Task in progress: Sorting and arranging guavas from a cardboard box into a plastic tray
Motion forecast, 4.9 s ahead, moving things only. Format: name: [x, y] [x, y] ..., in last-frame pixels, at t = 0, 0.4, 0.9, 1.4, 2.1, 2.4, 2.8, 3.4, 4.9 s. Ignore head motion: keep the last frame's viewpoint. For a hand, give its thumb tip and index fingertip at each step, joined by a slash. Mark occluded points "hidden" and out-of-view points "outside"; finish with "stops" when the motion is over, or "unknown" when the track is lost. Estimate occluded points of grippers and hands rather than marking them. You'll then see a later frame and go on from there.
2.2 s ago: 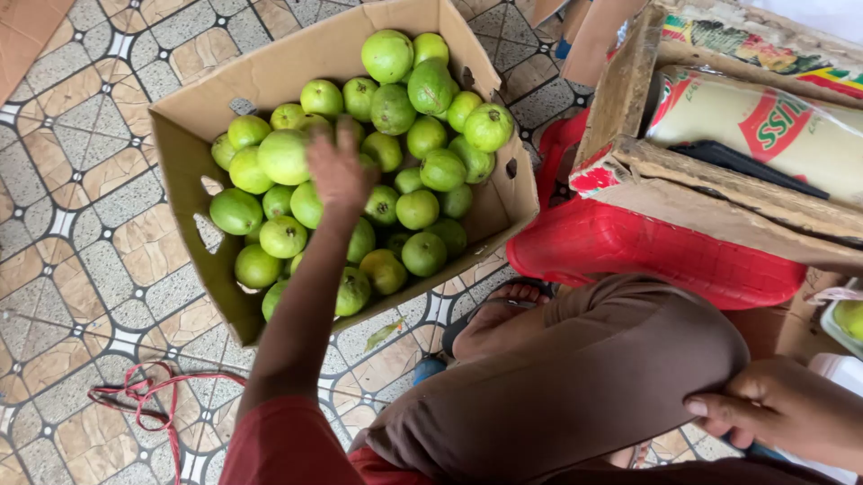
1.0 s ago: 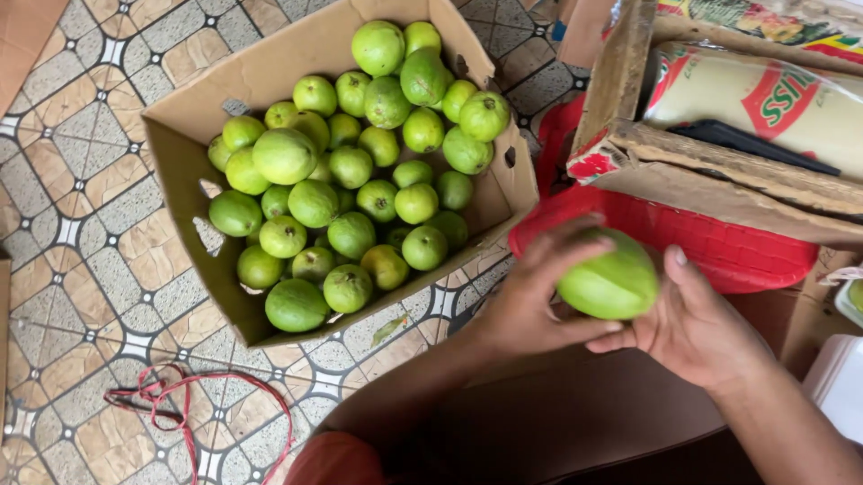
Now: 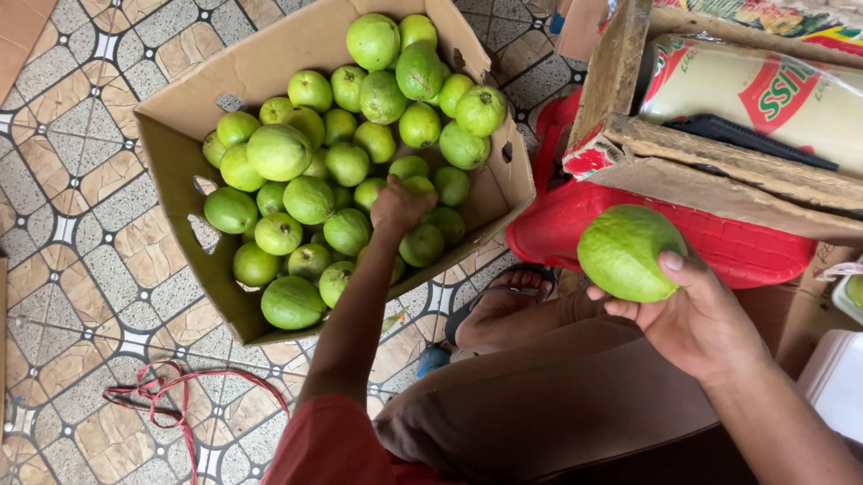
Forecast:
large bumpy green guava: [631, 253] [626, 254] [626, 256] [645, 243] [705, 225] [720, 226] [740, 228] [737, 220] outside
large yellow-green guava: [418, 193] [427, 191] [482, 214] [500, 219] [588, 271] [644, 298] [709, 328] [709, 318] outside
round green guava: [409, 168] [409, 168] [409, 168] [409, 168] [409, 168] [409, 168] [409, 168] [413, 173] outside
left hand: [435, 195]/[397, 183] [407, 195]/[430, 175] [497, 248]/[474, 176] [460, 230]/[498, 177] [586, 320]/[568, 231] [639, 356]/[629, 260] [637, 400]/[642, 281] [408, 183]/[411, 154] [816, 280]/[845, 247]
right hand: [663, 258]/[613, 232] [655, 261]/[608, 232] [654, 264]/[611, 231] [686, 243]/[627, 221] [791, 227]/[647, 204] [815, 233]/[680, 196] [833, 246]/[701, 202] [830, 240]/[681, 201] outside

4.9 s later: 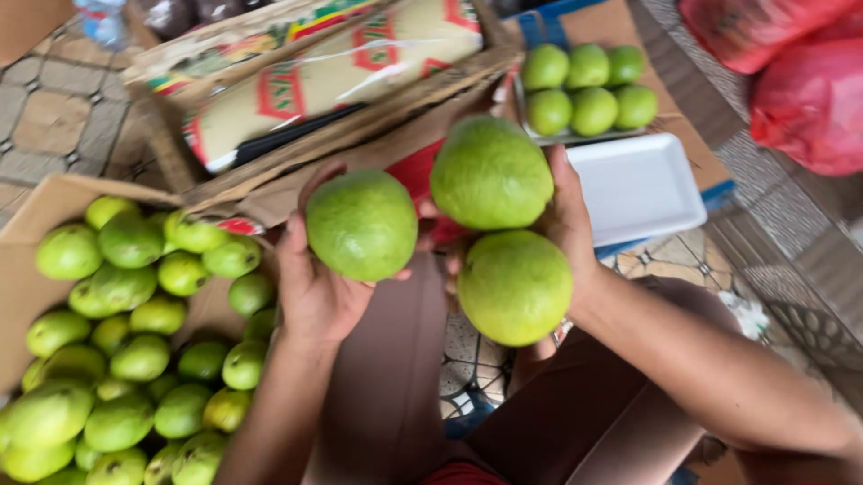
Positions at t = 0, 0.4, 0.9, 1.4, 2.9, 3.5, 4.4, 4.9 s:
large bumpy green guava: [491, 172] [803, 73] hidden hidden [508, 61] [279, 231] [290, 212] [301, 206]
large yellow-green guava: [514, 287] [749, 151] [848, 136] [856, 142] [518, 163] [345, 310] [348, 283] [356, 279]
round green guava: [361, 225] [578, 126] [684, 167] [691, 178] [685, 169] stops
left hand: [296, 219]/[338, 169] [564, 143]/[544, 76] [704, 164]/[658, 143] [702, 174]/[670, 145] [433, 266]/[425, 247] [320, 362]/[327, 338] [273, 280]/[232, 288] [268, 281]/[224, 297]
right hand: [560, 148]/[419, 212] outside/[760, 52] outside outside [573, 60]/[479, 73] [308, 198]/[250, 251] [314, 178]/[266, 223] [329, 174]/[278, 209]

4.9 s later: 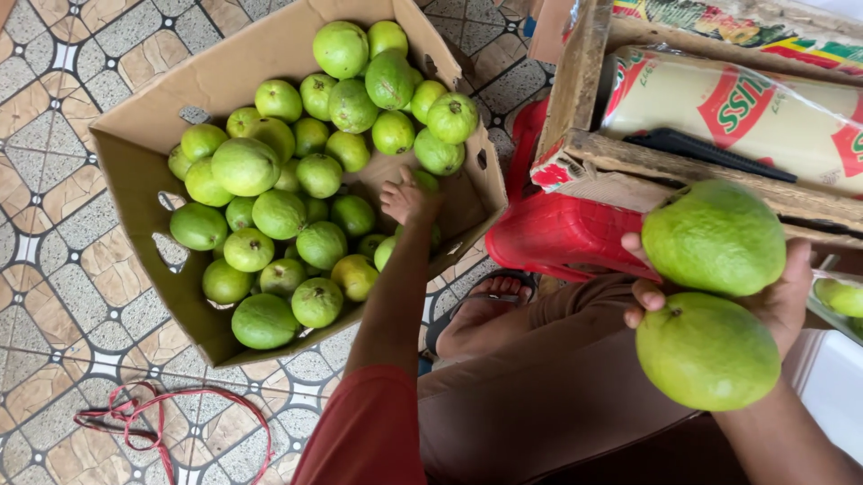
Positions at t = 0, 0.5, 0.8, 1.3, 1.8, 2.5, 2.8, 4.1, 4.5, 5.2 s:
large bumpy green guava: [713, 238] [707, 238] [722, 248] outside outside outside outside outside outside [708, 281]
large yellow-green guava: [707, 350] [698, 353] [708, 364] outside outside outside outside outside outside [699, 400]
round green guava: [423, 183] [399, 159] [436, 194] [641, 359] outside outside outside outside stops
left hand: [447, 192]/[404, 174] [387, 154]/[395, 146] [398, 188]/[443, 151] [605, 426]/[676, 311] outside outside outside outside outside [346, 215]/[378, 210]
right hand: [808, 249]/[672, 214] [803, 250]/[667, 213] [820, 264]/[675, 224] outside outside outside outside outside outside [741, 312]/[664, 268]

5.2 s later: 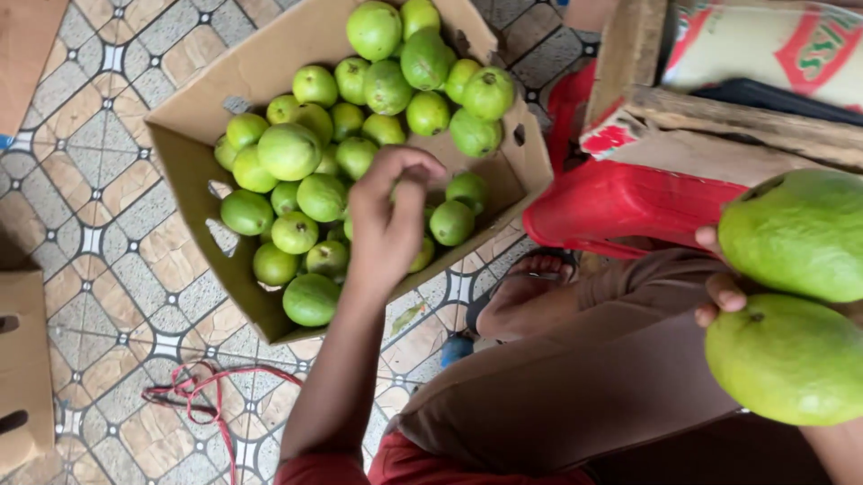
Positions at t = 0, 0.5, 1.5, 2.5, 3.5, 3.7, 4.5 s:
large bumpy green guava: [798, 234] [788, 207] outside outside outside outside outside
large yellow-green guava: [789, 360] [791, 327] [860, 371] outside outside outside outside
round green guava: [452, 222] [454, 214] [631, 280] outside outside outside outside
left hand: [412, 181]/[442, 174] [470, 228]/[438, 199] [630, 344]/[634, 226] outside outside outside outside
right hand: [839, 265]/[745, 224] [816, 220]/[749, 192] outside/[829, 215] outside outside outside outside

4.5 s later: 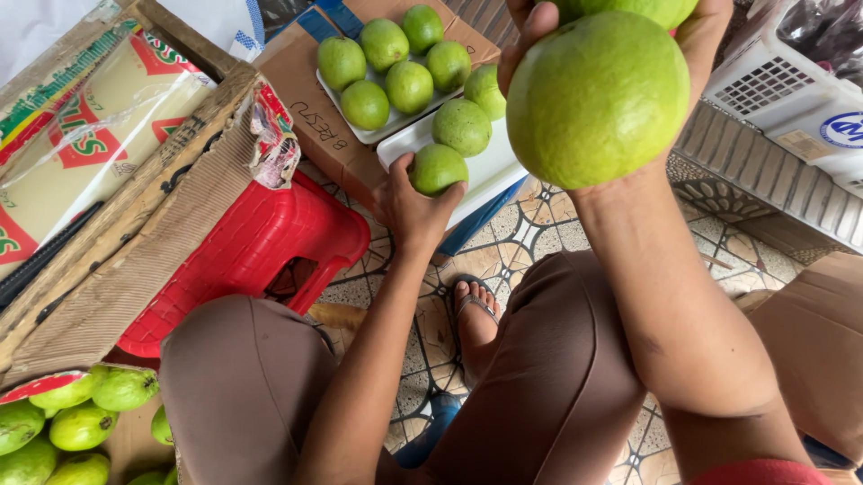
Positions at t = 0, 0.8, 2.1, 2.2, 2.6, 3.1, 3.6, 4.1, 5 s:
large bumpy green guava: [627, 8] [580, 5] [74, 208] [34, 287] [2, 431] [6, 417] [0, 416] outside outside
large yellow-green guava: [597, 100] [562, 102] [206, 310] [163, 379] outside [99, 480] [94, 482] outside outside
small green guava: [176, 479] [176, 479] [176, 479] [176, 479] [176, 479] [171, 484] [168, 456] outside [170, 428]
left hand: [461, 186]/[414, 157] [418, 163]/[405, 149] [220, 413]/[211, 413] [203, 446]/[199, 445] [151, 470]/[159, 479] [163, 470]/[171, 476] [203, 439]/[163, 447] outside/[89, 471] [216, 415]/[170, 406]
right hand: outside outside [111, 208]/[71, 233] [45, 270]/[24, 308] outside/[3, 442] outside/[27, 422] outside/[5, 429] outside/[0, 423] outside/[4, 414]

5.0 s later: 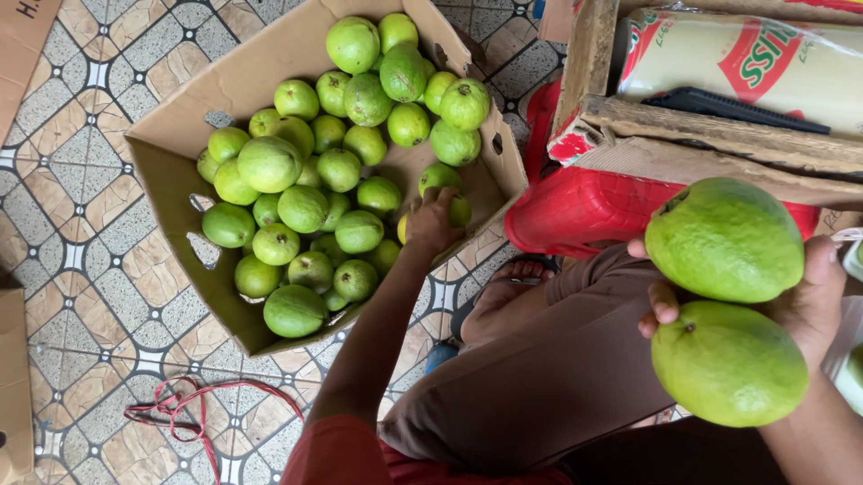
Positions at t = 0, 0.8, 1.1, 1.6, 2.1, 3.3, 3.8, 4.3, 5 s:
large bumpy green guava: [724, 240] [711, 232] [702, 231] [703, 235] [702, 235] [697, 228] [701, 245] [720, 266] [738, 287]
large yellow-green guava: [728, 364] [719, 351] [712, 351] [711, 352] [710, 354] [710, 345] [709, 364] [724, 358] [740, 352]
light green guava with dark tip: [465, 104] [435, 120] [396, 183] [393, 189] [400, 193] stops
oval darker green guava: [403, 73] [403, 73] [403, 73] [403, 73] [403, 73] [403, 182] [400, 239] [395, 256] [392, 261]
left hand: [466, 235]/[456, 193] [455, 124]/[417, 104] [366, 174]/[401, 169] [383, 180]/[373, 184] [412, 182]/[374, 191] [388, 176]/[395, 156] [404, 249]/[391, 213] [395, 263]/[398, 230] [366, 74]/[325, 36]
right hand: [828, 247]/[681, 215] [808, 233]/[665, 209] [792, 229]/[657, 212] [772, 235]/[648, 212] [796, 239]/[658, 209] [792, 228]/[652, 208] outside/[727, 204] unknown

